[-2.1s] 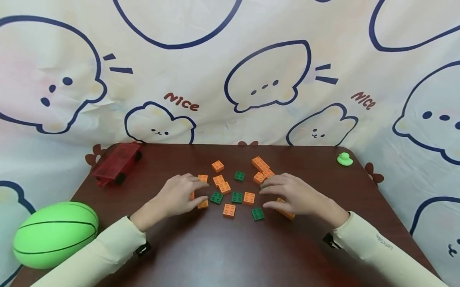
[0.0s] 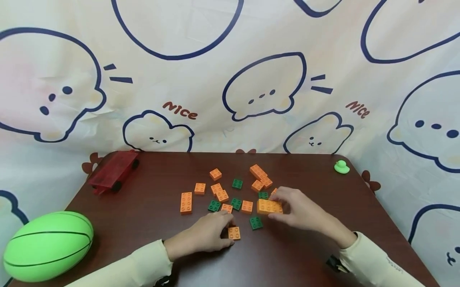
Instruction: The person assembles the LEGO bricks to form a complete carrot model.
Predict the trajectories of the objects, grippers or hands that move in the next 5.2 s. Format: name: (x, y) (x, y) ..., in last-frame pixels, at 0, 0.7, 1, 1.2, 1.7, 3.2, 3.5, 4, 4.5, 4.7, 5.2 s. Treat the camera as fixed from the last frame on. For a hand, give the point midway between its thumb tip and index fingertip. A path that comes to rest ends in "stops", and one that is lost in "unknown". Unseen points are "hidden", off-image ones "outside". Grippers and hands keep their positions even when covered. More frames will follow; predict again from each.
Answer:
long yellow-orange brick: (270, 207) (240, 226) (236, 227) stops
left hand: (230, 235) (229, 234) (230, 235) (230, 235) (229, 234) (231, 236) (229, 234) (230, 234) (230, 233) (230, 233) (208, 202)
right hand: (264, 209) (235, 228) (230, 229) stops

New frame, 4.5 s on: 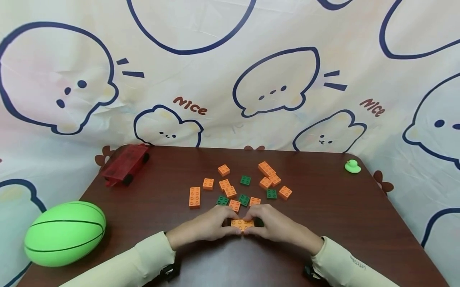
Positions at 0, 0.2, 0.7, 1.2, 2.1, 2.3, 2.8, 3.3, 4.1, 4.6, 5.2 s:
long orange brick: (194, 197) (194, 197) (194, 197) (194, 197) (229, 223) (229, 223) (232, 223) stops
left hand: (237, 229) (238, 229) (216, 198) (192, 197) (230, 222) (230, 223) (235, 224) stops

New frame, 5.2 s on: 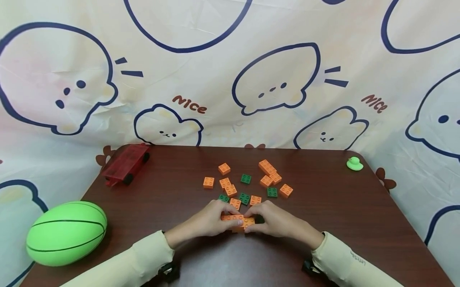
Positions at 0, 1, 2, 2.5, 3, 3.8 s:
long orange brick: (267, 167) (267, 167) (266, 160) (266, 181) (259, 216) (256, 220)
right hand: (237, 226) (242, 217) (259, 160) (257, 184) (250, 221) (245, 227)

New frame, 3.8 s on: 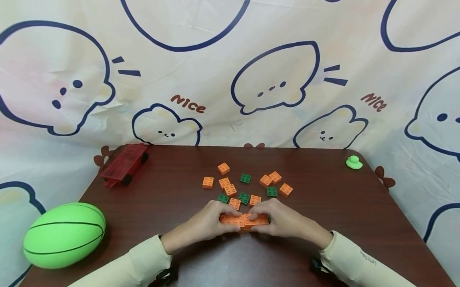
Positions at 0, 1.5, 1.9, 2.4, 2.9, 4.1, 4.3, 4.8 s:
small orange square brick: (208, 183) (208, 183) (208, 183) (208, 183) (208, 183) (211, 197) (217, 205) (225, 216)
left hand: (237, 223) (238, 222) (238, 222) (237, 223) (237, 222) (211, 198) (218, 206) (226, 219)

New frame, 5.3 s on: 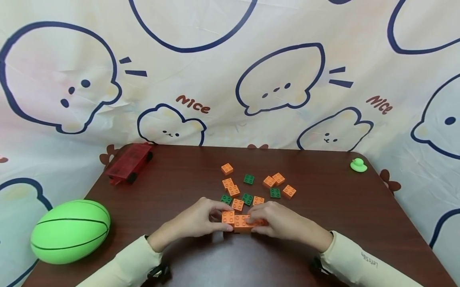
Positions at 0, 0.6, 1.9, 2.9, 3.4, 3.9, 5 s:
right hand: (243, 229) (243, 228) (244, 229) (244, 229) (245, 229) (245, 228) (284, 190)

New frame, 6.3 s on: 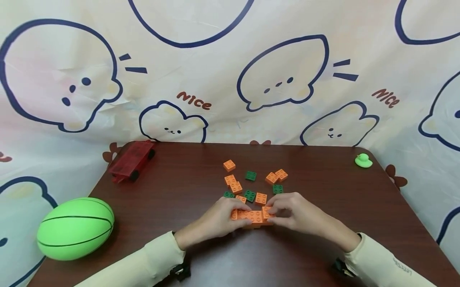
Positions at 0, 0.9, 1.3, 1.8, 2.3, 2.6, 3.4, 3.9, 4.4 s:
left hand: (248, 217) (248, 218) (248, 217) (248, 217) (248, 218) (248, 218) (248, 218) (247, 217) (229, 181)
right hand: (263, 220) (264, 222) (265, 223) (265, 223) (265, 223) (265, 224) (264, 220) (254, 221) (248, 223)

